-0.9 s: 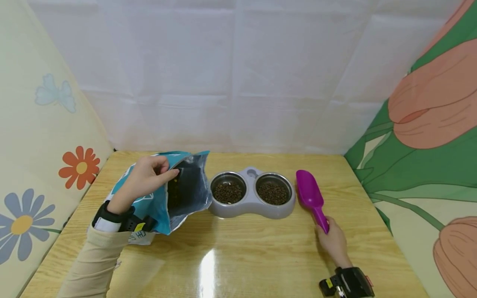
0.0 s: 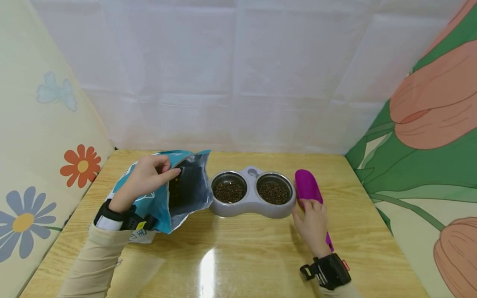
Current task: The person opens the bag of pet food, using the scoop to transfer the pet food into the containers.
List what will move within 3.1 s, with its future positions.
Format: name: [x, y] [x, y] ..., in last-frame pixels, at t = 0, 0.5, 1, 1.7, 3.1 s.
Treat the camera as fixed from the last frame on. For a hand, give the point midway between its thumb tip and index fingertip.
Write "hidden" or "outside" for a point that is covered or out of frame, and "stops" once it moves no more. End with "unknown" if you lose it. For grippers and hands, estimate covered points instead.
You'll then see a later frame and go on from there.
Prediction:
teal and silver pet food bag: [161, 196] [160, 196] [160, 196] [160, 195] [177, 187]
left hand: [179, 174] [180, 174] [180, 174] [180, 171] [161, 147]
right hand: [308, 206] [257, 198] [223, 200] [224, 199] [230, 162]

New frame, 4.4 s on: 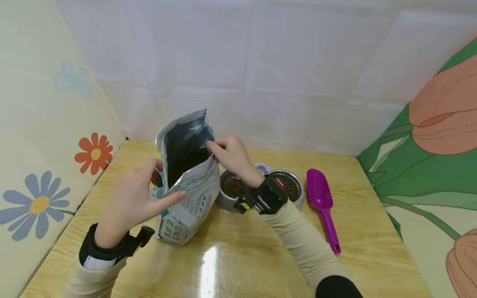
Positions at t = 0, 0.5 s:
right hand: [221, 152] [229, 138]

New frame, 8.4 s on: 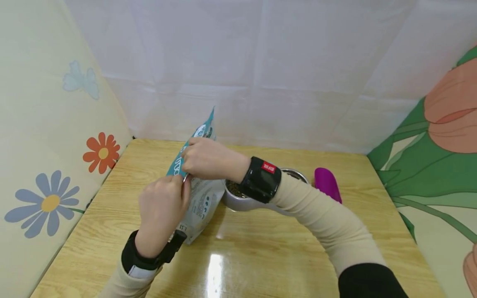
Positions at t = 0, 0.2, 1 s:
right hand: [201, 172] [200, 175] [216, 127]

